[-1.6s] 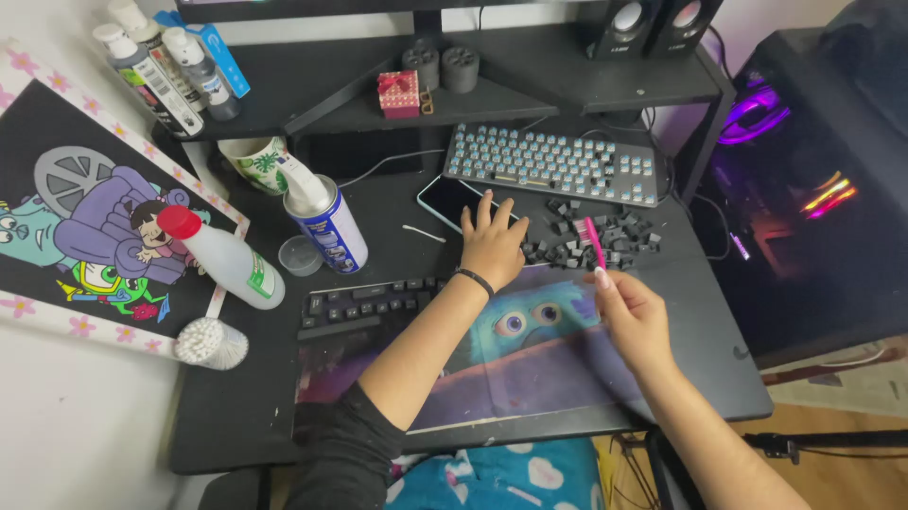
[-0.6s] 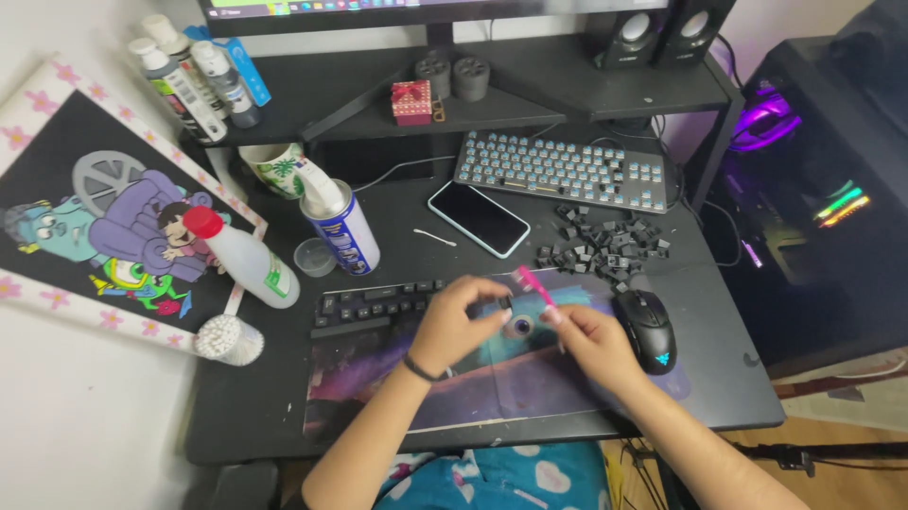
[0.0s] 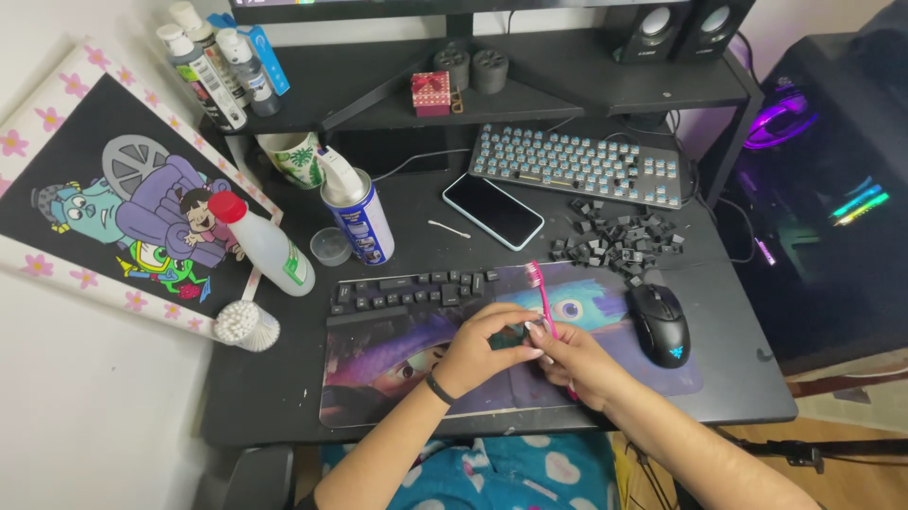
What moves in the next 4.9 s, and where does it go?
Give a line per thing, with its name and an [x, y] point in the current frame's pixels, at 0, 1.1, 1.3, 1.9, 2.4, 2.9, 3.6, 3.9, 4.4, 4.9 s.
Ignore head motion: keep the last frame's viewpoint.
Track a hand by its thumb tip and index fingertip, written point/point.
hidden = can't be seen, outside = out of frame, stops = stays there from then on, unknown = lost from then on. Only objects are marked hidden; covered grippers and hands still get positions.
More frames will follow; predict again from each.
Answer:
pink toothbrush: [549, 320] [528, 327] [534, 318] [525, 328] [529, 325] [534, 319] [535, 316] [544, 309] [540, 327] [560, 306]
black keycap: [516, 333] [497, 310] [498, 306] [496, 310] [498, 311] [502, 309] [501, 307] [502, 306] [496, 315] [498, 313]
left hand: [538, 354]/[538, 312] [500, 315]/[493, 277] [500, 315]/[491, 276] [509, 319]/[498, 281] [509, 318]/[499, 279] [509, 318]/[499, 281] [511, 316]/[500, 282] [510, 316]/[499, 284] [522, 327]/[500, 285] [516, 322]/[503, 292]
right hand: [531, 326]/[541, 350] [532, 335]/[520, 341] [542, 329]/[533, 335] [535, 338]/[525, 357] [533, 334]/[529, 340] [541, 327]/[535, 338] [543, 329]/[538, 331] [549, 323]/[545, 320] [549, 337]/[545, 331] [566, 318]/[568, 313]

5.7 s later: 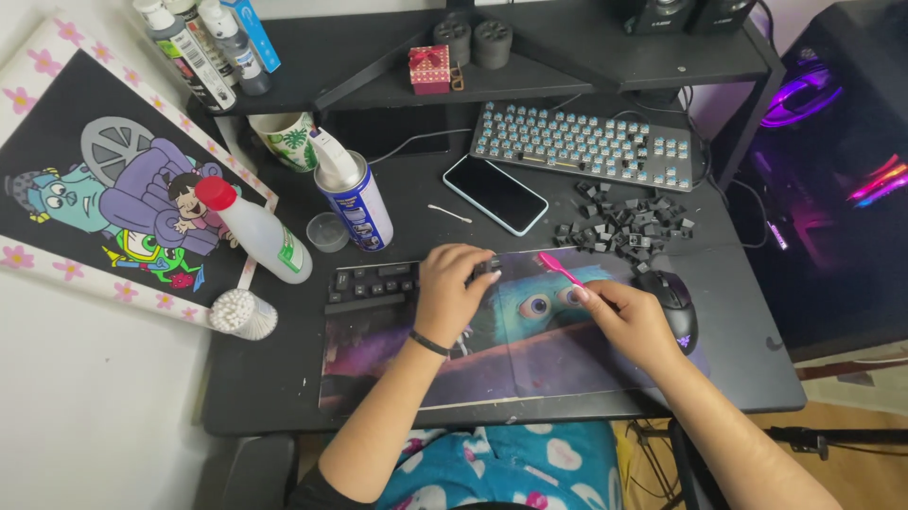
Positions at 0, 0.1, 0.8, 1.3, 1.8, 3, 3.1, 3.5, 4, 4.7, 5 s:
pink toothbrush: [576, 282] [576, 281] [543, 308] [543, 321] [553, 316] [561, 297] [586, 281] [581, 284] [569, 294] [585, 274] [585, 283]
black keycap: hidden hidden hidden hidden hidden [563, 212] [546, 232] [541, 287] [536, 284] [536, 303] [562, 292]
left hand: [494, 277]/[491, 255] [501, 283]/[499, 263] [511, 273]/[504, 252] [588, 211]/[592, 188] [652, 221]/[659, 200] [554, 208]/[562, 202] [533, 227]/[544, 226] [533, 280]/[536, 285] [530, 277]/[532, 284] [535, 289]/[538, 282] [561, 302]/[560, 282]
right hand: [574, 288]/[570, 290] [573, 287]/[570, 290] [552, 313]/[541, 326] [549, 326]/[537, 339] [559, 321]/[546, 335] [562, 305]/[550, 315] [561, 305]/[563, 289] [549, 299]/[559, 284] [544, 306]/[554, 293] [557, 294]/[563, 302] [571, 284]/[572, 306]

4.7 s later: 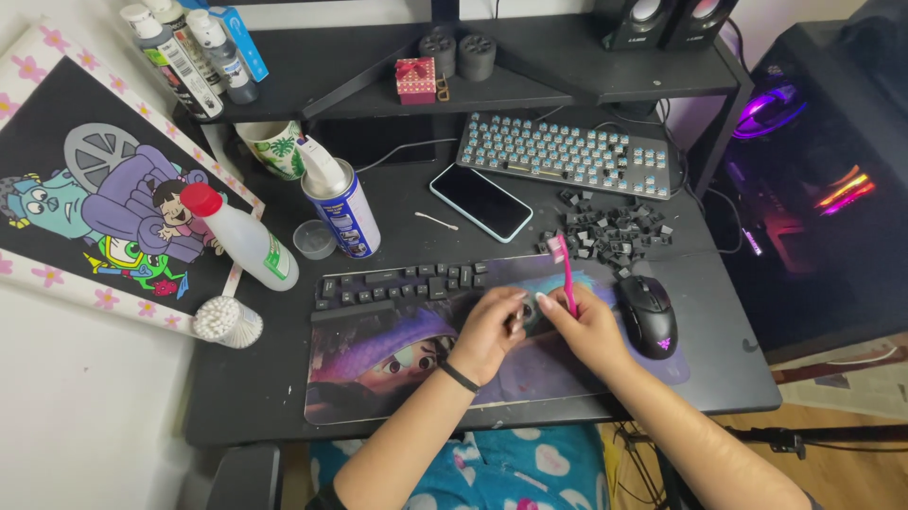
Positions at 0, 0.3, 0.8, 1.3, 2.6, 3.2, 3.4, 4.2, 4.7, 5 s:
pink toothbrush: [569, 282] [569, 291] [559, 287] [523, 307] [535, 303] [553, 290] [557, 286] [556, 285] [556, 284] [535, 297]
black keycap: [522, 312] [546, 301] [545, 300] [488, 274] [484, 271] [465, 260] [480, 249] [495, 268] [452, 241] [493, 270]
left hand: [520, 297]/[524, 291] [546, 310]/[545, 291] [539, 303]/[541, 293] [490, 276]/[493, 277] [479, 273]/[483, 279] [460, 260]/[466, 261] [493, 256]/[482, 239] [498, 274]/[493, 256] [450, 243]/[453, 209] [503, 280]/[486, 218]
right hand: [542, 302]/[548, 310] [555, 292]/[557, 314] [558, 287]/[545, 320] [528, 317]/[517, 324] [544, 314]/[535, 317] [559, 301]/[552, 301] [560, 296]/[553, 295] [559, 292]/[550, 293] [558, 295]/[549, 306] [540, 315]/[528, 307]

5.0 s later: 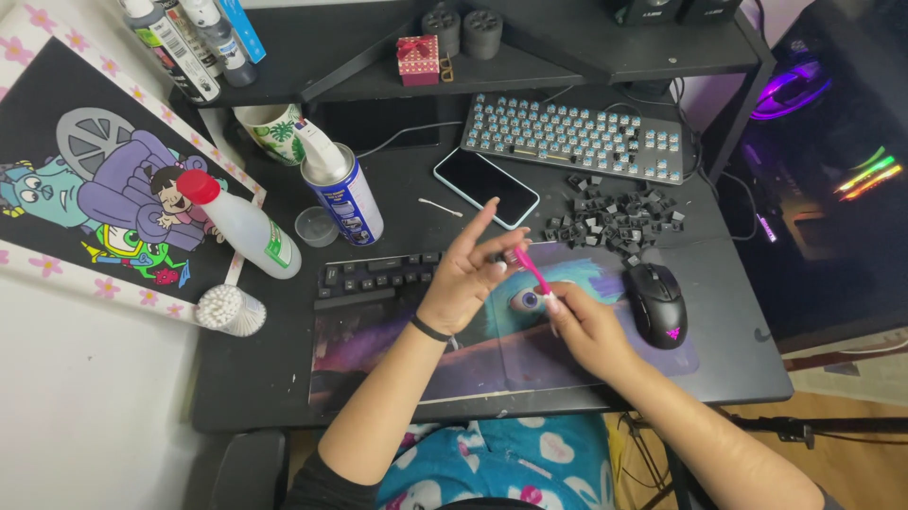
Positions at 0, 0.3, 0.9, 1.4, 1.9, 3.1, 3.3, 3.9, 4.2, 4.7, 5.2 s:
pink toothbrush: [542, 283] [538, 285] [550, 278] [549, 283] [569, 265] [625, 230] [621, 232] [613, 235] [601, 246] [594, 260] [598, 268]
black keycap: [499, 256] [486, 249] [466, 237] [500, 267] [503, 265] hidden hidden hidden hidden hidden hidden
black keycap: hidden hidden hidden hidden hidden hidden hidden [551, 226] [547, 239] [561, 273] [567, 273]
left hand: [510, 267]/[492, 203] [491, 252]/[481, 203] [482, 240]/[467, 215] [521, 272]/[500, 221] [521, 271]/[511, 235] [533, 264]/[525, 239] [550, 253]/[539, 226] [552, 237]/[542, 221] [555, 248]/[549, 232] [563, 273]/[571, 263] [564, 272]/[574, 268]
right hand: [547, 302]/[535, 294] [546, 304]/[537, 297] [555, 293]/[543, 289] [551, 296]/[549, 282] [574, 282]/[574, 268] [626, 249]/[610, 243] [622, 252]/[608, 246] [616, 254]/[600, 249] [591, 263]/[583, 261] [571, 271]/[562, 275] [571, 270]/[572, 292]

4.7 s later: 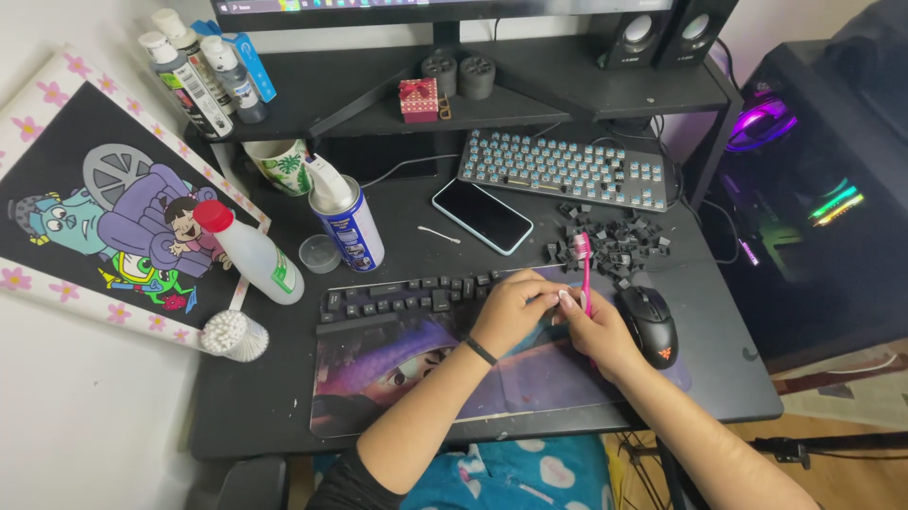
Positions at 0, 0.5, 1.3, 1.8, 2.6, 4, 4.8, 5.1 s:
pink toothbrush: [586, 283] [590, 292] [603, 288] [603, 289] [559, 291] [565, 290] [574, 286] [575, 285]
black keycap: [555, 296] [561, 296] [563, 293] [562, 295] [540, 270] [541, 271] stops
left hand: [557, 296]/[564, 287] [558, 295]/[567, 291] [575, 302]/[570, 280] [575, 305]/[568, 285] [544, 269]/[543, 255] [542, 272]/[541, 258] [546, 275]/[544, 262] [551, 278]/[544, 257]
right hand: [565, 294]/[556, 299] [564, 294]/[566, 315] [574, 289]/[572, 294] [575, 287]/[577, 290] [563, 301]/[551, 324] [567, 298]/[562, 315] [577, 296]/[572, 307] [579, 296]/[572, 308]

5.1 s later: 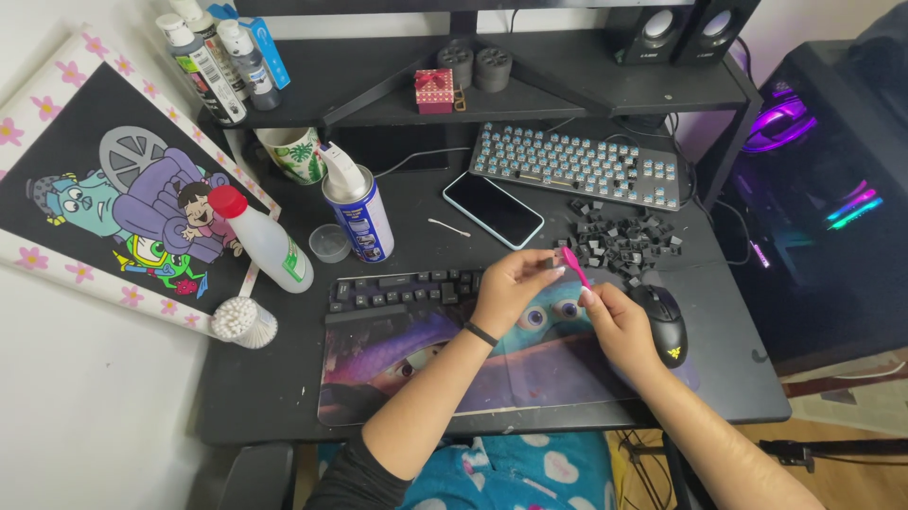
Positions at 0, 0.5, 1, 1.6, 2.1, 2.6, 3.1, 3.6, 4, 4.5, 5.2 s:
pink toothbrush: [583, 280] [571, 285] [583, 280] [580, 281] [584, 280] [628, 252] [718, 244] [760, 209] [710, 223] [697, 221] [703, 221]
black keycap: [556, 262] [540, 266] [543, 267] [518, 245] [511, 261] [519, 271] [517, 272] hidden hidden hidden hidden
left hand: [560, 273]/[553, 252] [546, 275]/[541, 237] [548, 276]/[531, 228] [525, 248]/[524, 229] [524, 270]/[518, 252] [523, 279]/[521, 263] [520, 280]/[518, 266] [519, 267]/[519, 258] stops
right hand: [587, 292]/[579, 304] [573, 295]/[573, 298] [584, 290]/[592, 288] [584, 294]/[591, 291] [588, 291]/[595, 290] [629, 267]/[615, 278] [686, 249]/[683, 260] [706, 221]/[719, 215] [668, 241]/[686, 236] [665, 241]/[674, 235] [670, 235]/[675, 237]

